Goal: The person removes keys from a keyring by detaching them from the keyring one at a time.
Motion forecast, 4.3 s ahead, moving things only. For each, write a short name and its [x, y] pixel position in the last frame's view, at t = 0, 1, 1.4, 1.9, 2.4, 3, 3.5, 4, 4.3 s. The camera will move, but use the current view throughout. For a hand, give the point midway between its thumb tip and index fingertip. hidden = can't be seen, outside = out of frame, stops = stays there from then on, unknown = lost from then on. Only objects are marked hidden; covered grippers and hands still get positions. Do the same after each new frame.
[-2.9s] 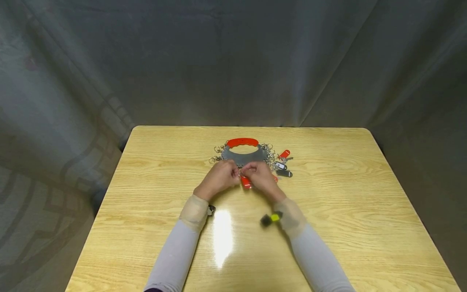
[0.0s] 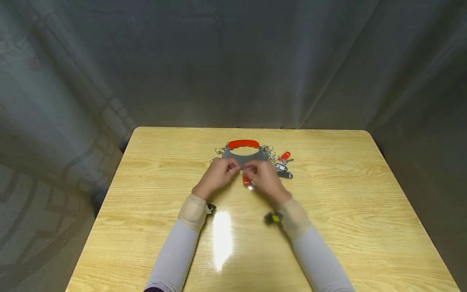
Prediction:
key with red tag: [247, 178] [248, 172] [248, 172] [247, 171] [247, 172] [248, 172] [247, 173] [247, 174] [268, 166]
right hand: [245, 171] [246, 172] [247, 172] [246, 173] [245, 173] [246, 174] [245, 174] [250, 171] [266, 162]

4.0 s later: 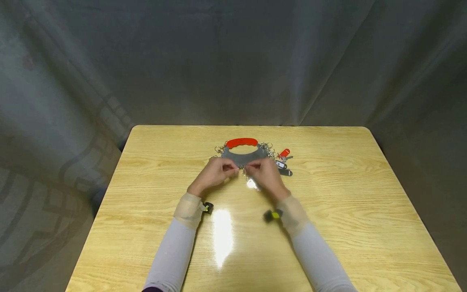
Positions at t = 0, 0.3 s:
key with red tag: [247, 172] [267, 164]
right hand: [249, 169] [266, 160]

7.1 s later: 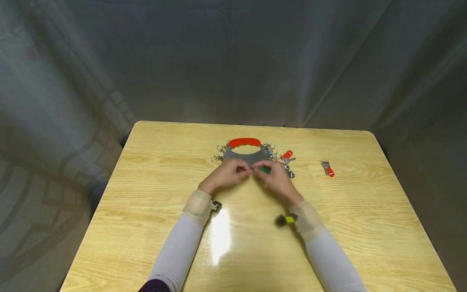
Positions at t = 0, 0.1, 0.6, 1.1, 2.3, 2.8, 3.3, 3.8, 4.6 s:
key with green tag: [263, 170] [264, 170] [263, 170] [263, 170] [261, 170] [254, 172] [253, 171] [252, 170] [257, 170]

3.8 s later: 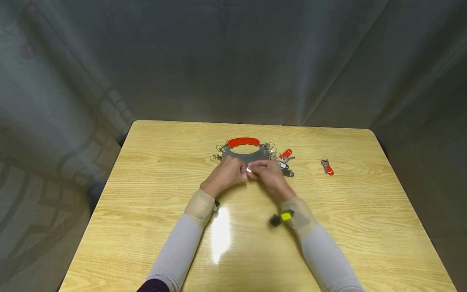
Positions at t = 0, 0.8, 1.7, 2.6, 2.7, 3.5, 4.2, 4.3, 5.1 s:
key with green tag: [251, 170] [256, 169] [262, 166] [261, 166] [262, 166] [261, 164] [263, 167] stops
left hand: [245, 177] [248, 168] [250, 169] stops

